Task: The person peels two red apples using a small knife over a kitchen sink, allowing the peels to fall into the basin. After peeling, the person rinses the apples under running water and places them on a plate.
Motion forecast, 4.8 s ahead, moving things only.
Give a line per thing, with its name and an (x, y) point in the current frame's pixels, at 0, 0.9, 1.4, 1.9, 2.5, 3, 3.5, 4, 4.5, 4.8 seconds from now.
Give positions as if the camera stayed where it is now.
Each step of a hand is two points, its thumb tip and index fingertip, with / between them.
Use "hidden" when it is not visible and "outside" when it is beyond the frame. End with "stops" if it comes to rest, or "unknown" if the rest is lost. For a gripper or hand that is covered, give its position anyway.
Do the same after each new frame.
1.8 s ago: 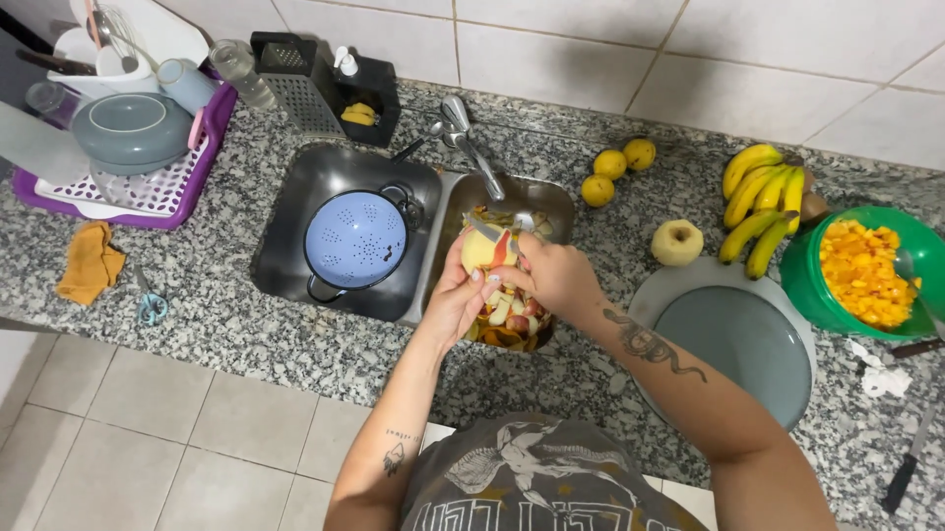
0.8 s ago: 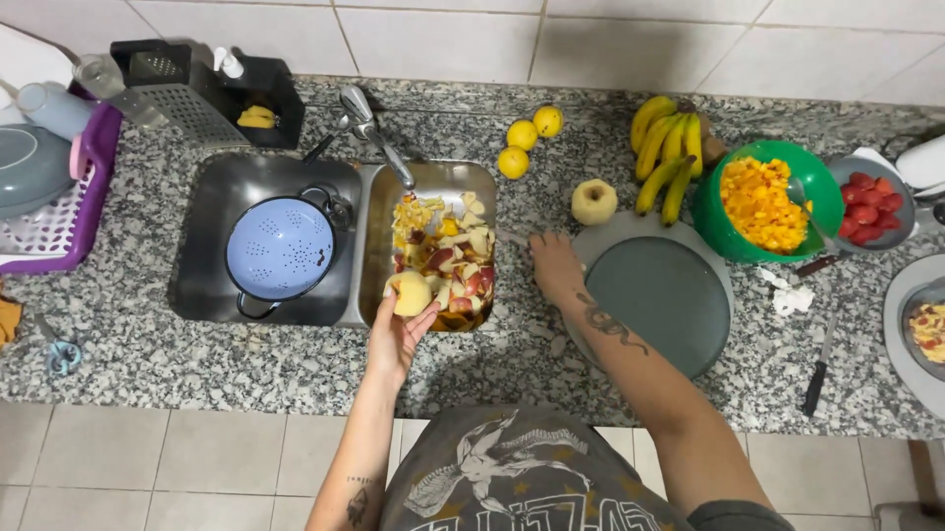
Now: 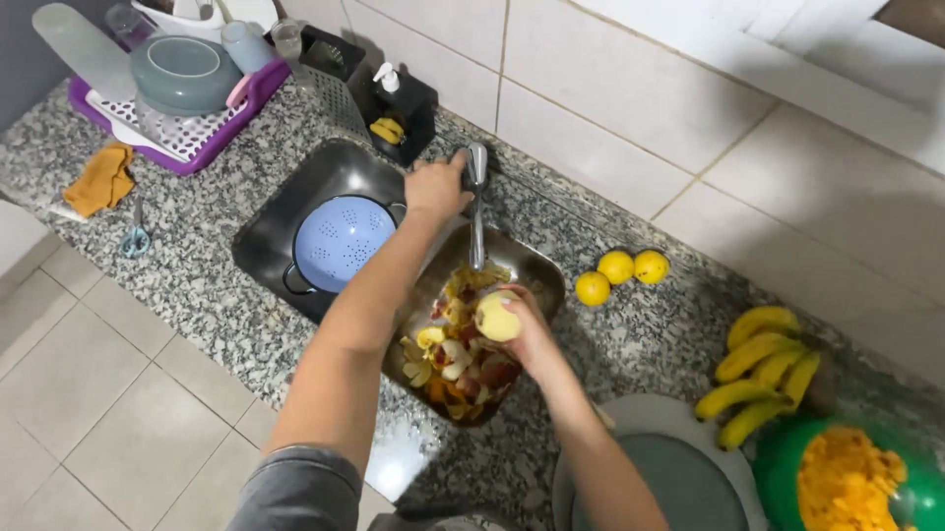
apple with a last strip of peel, then peeled: hidden hidden hidden (461, 294) (449, 315) (455, 308) (449, 322) (442, 325) (443, 313) (451, 305)
peeled apple: (499, 314) (472, 274) (475, 275) (492, 273) (474, 288) (476, 274) (470, 282) (468, 291) (469, 281) (466, 267)
left hand: (471, 199)/(464, 155) (463, 248)/(462, 253) (462, 265)/(466, 286) (444, 260)/(469, 276) (460, 272)/(462, 283) (464, 268)/(466, 272) (470, 303)/(460, 280) (462, 310)/(462, 287) (466, 304)/(462, 269) (472, 295)/(458, 257)
right hand: (503, 300)/(504, 285) (488, 249)/(466, 258) (497, 247)/(492, 247) (508, 246)/(511, 249) (478, 259)/(488, 257) (455, 293)/(485, 249) (473, 269)/(483, 260) (473, 279)/(476, 266) (477, 280)/(479, 254) (471, 268)/(483, 244)

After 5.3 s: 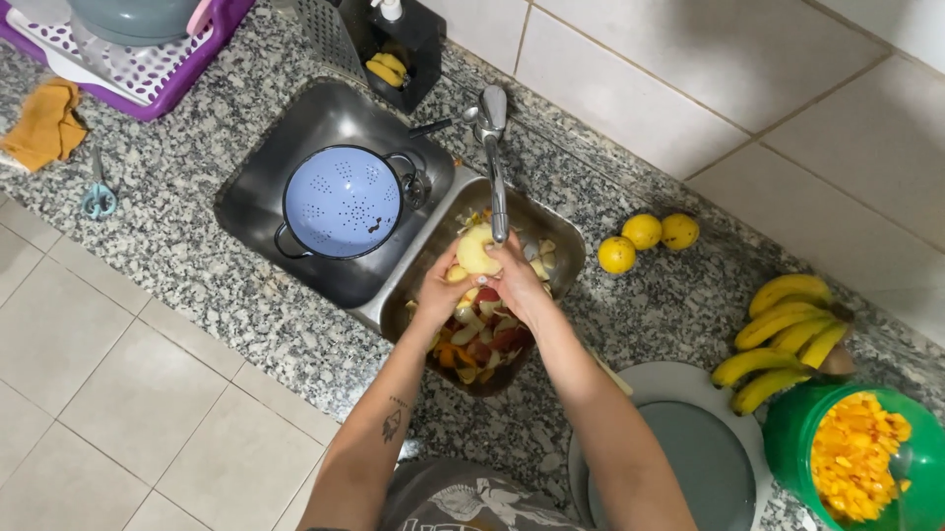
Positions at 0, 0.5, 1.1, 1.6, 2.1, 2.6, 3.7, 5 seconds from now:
apple with a last strip of peel, then peeled: (462, 283) (472, 284) (462, 238) (453, 198) (442, 352) (443, 379) (557, 382) (759, 398)
peeled apple: (478, 249) (503, 252) (484, 256) (490, 317) (492, 379) (513, 391) (662, 350) (715, 412)
small knife with cream handle: (614, 378) (614, 378) (614, 378) (614, 378) (614, 378) (614, 378) (642, 407) (800, 501)
left hand: (489, 279)/(461, 233) (491, 266)/(479, 239) (468, 167)/(482, 103) (472, 199)/(461, 171) (462, 347)/(452, 319) (454, 371)/(445, 339) (570, 389)/(549, 343) (708, 425)/(701, 375)
right hand: (484, 248)/(494, 221) (510, 238)/(528, 228) (474, 277)/(501, 233) (476, 335)/(488, 293) (478, 384)/(497, 351) (493, 382)/(527, 357) (648, 441)/(650, 425) outside/(797, 517)

